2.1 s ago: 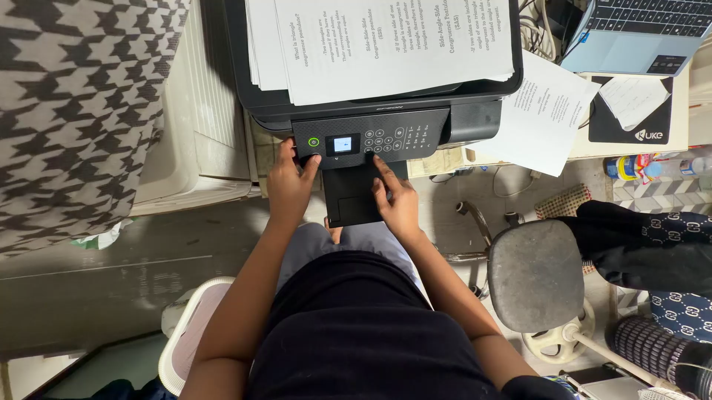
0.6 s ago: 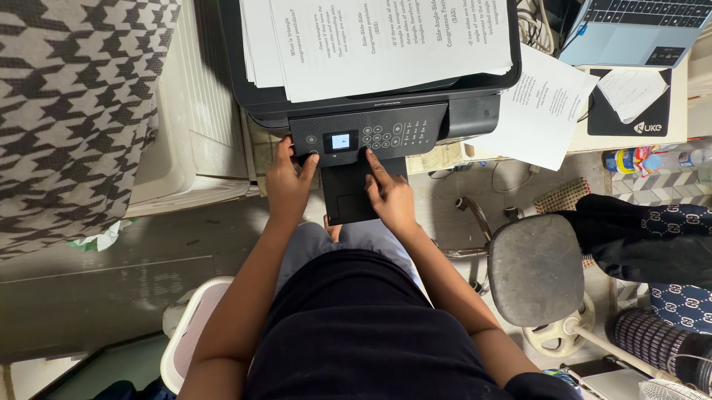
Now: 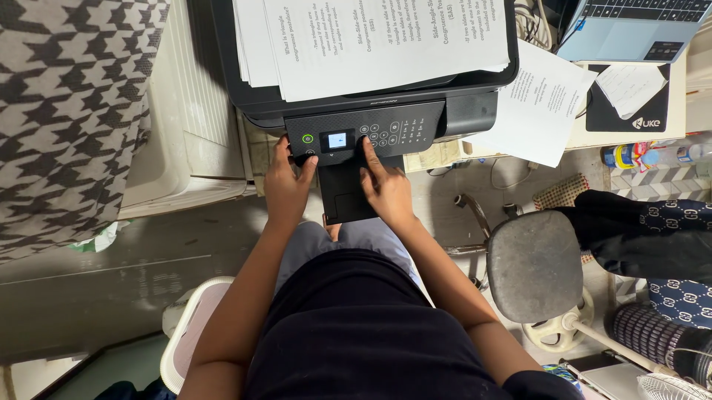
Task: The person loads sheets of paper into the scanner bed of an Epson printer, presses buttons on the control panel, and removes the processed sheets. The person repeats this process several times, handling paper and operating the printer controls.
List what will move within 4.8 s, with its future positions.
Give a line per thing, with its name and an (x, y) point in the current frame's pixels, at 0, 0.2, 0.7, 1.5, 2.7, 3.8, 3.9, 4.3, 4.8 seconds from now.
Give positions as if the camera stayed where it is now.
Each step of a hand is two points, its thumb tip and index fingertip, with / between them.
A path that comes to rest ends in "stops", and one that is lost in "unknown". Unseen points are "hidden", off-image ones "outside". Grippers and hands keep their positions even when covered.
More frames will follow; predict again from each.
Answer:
stack of printed white sheets: (376, 44) (376, 44) (376, 44) (376, 44) (376, 44) (376, 44) (376, 44) outside outside
black Epson scanner lid: (373, 94) (373, 94) (373, 94) (373, 94) (373, 94) (382, 95) (379, 95) (384, 76) (392, 47)
left hand: (317, 156)/(289, 136) (316, 157)/(288, 137) (311, 138)/(295, 138) (310, 135)/(297, 143) (312, 156)/(294, 146) (355, 135)/(348, 94) (362, 130)/(362, 86) (356, 94)/(362, 52) (367, 70)/(368, 19)
right hand: (363, 172)/(366, 139) (362, 172)/(365, 136) (364, 180)/(369, 142) (365, 181)/(371, 145) (366, 175)/(375, 138) (468, 115)/(455, 110) (463, 111)/(450, 106) (480, 100)/(469, 84) (425, 86)/(464, 75)

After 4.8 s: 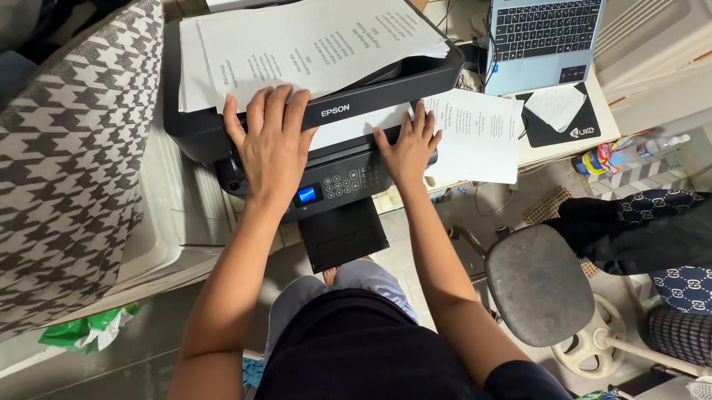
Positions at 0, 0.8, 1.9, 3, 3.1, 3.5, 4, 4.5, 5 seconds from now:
stack of printed white sheets: (311, 53) (308, 50) (255, 76) (315, 77) (313, 74) (310, 77) (313, 73) (309, 81) (315, 92)
single printed white sheet: (358, 127) (347, 130) (385, 94) (316, 76) (314, 73) (315, 78) (321, 75) (316, 82) (321, 92)
black Epson scanner lid: (335, 109) (334, 111) (326, 165) (332, 147) stops
left hand: (315, 131)/(304, 95) (314, 133)/(303, 97) (314, 165)/(302, 146) (238, 130)/(231, 111) (239, 132)/(233, 112) (245, 134)/(243, 116) (275, 129)/(269, 118) (295, 125)/(275, 113) (293, 122)/(276, 112)
right hand: (376, 131)/(407, 115) (367, 125)/(400, 101) (356, 165)/(341, 147) (434, 111)/(438, 93) (437, 109)/(436, 92) (413, 101)/(416, 83) (393, 103)/(396, 82) stops

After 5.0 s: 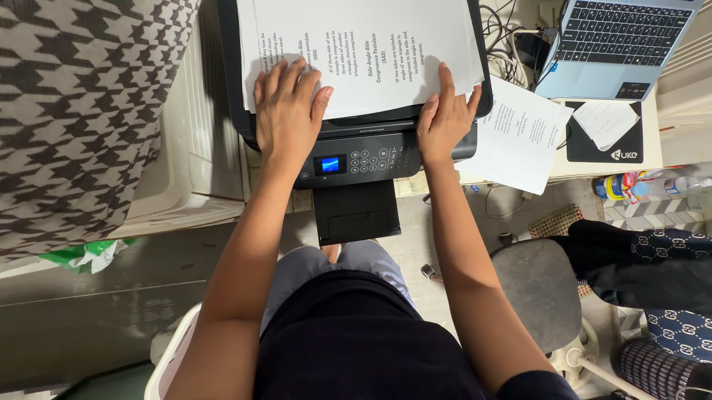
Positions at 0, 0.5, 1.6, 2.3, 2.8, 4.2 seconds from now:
left hand: (330, 89)/(314, 75) (328, 87)/(315, 75) (326, 87)/(314, 74) (316, 98)/(311, 86) (307, 166)/(289, 159) (333, 79)/(318, 59)

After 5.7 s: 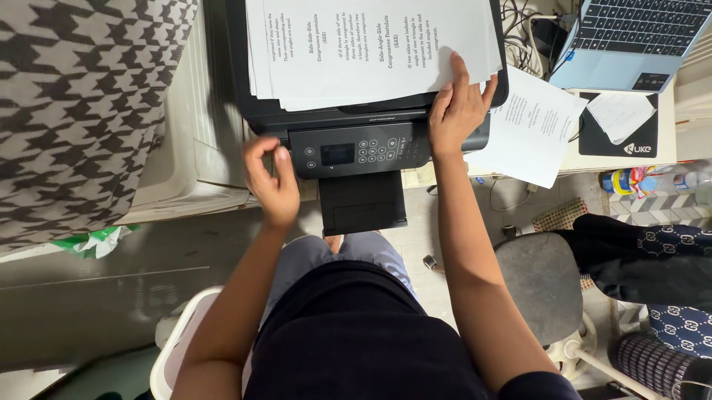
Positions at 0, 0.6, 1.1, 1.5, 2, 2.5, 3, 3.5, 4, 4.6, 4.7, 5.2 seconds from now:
stack of printed white sheets: (373, 50) (373, 50) (373, 50) (375, 51) (463, 52) (470, 6) outside outside outside outside outside outside
left hand: (283, 145)/(275, 137) (310, 151)/(294, 151) (302, 156)/(285, 150) (279, 138)/(267, 126) (346, 39)/outside outside outside (361, 12)/outside (355, 18)/outside (342, 53)/(332, 37) (339, 52)/(329, 34) (327, 68)/(306, 29)
right hand: (453, 84)/(456, 55) (453, 83)/(456, 55) (453, 83)/(457, 54) (452, 79)/(456, 57) (575, 65)/(657, 48) (551, 62)/(609, 13) (481, 30)/(482, 17) (457, 35)/(453, 28) (462, 45)/(456, 34) (434, 60)/(437, 52) (436, 59)/(445, 44) (457, 58)/(470, 37)

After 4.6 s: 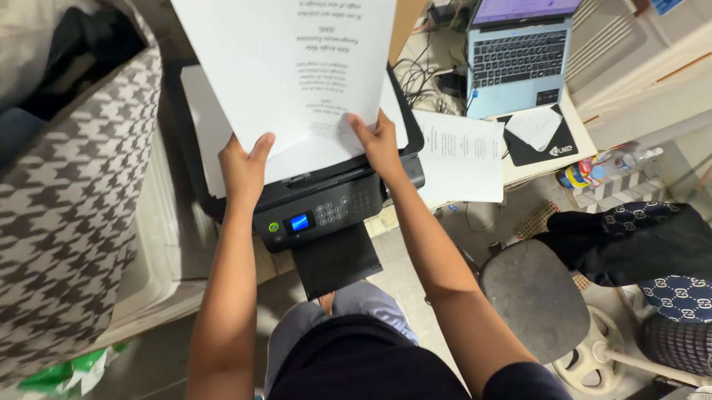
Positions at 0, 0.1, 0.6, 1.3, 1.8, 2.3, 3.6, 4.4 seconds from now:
stack of printed white sheets: (295, 64) (287, 68) (286, 77) (298, 100) (308, 114) (311, 116) (307, 105) (313, 119)
left hand: (270, 135)/(259, 125) (267, 135)/(255, 124) (260, 151)/(232, 127) (260, 162)/(251, 136) (270, 158)/(262, 137) (271, 158)/(263, 135) stops
right hand: (350, 118)/(352, 110) (351, 117)/(355, 103) (365, 112)/(370, 94) (366, 111)/(363, 105) (373, 102)/(365, 102) stops

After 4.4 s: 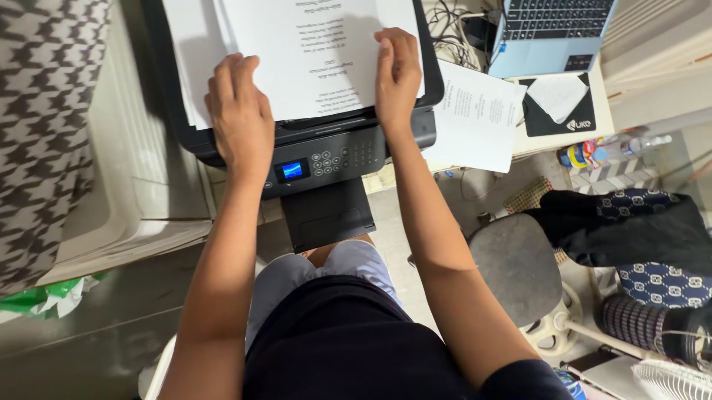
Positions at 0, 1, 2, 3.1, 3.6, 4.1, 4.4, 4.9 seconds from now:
stack of printed white sheets: (309, 50) (312, 31) (308, 61) (303, 66) stops
left hand: (251, 90)/(251, 61) (254, 86)/(262, 63) (268, 91)/(264, 72) (336, 212)/(335, 176) (344, 202)/(338, 162) stops

